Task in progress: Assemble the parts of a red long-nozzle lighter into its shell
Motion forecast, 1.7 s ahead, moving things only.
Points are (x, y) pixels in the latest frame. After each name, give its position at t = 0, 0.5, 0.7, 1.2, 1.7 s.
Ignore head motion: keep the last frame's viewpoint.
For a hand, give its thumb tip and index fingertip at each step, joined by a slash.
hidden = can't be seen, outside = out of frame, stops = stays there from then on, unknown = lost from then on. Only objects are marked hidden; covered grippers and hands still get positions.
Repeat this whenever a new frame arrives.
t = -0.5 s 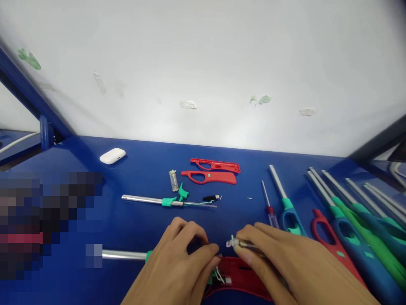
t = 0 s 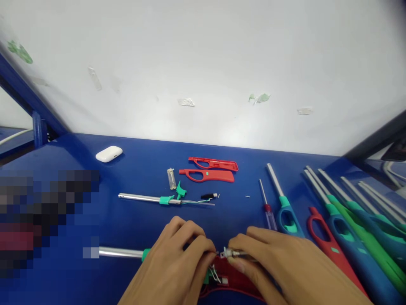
right hand: (250, 250)/(233, 258) (247, 243)/(233, 255) (241, 245)/(226, 250) (268, 259)/(240, 269) (267, 265)/(240, 271)

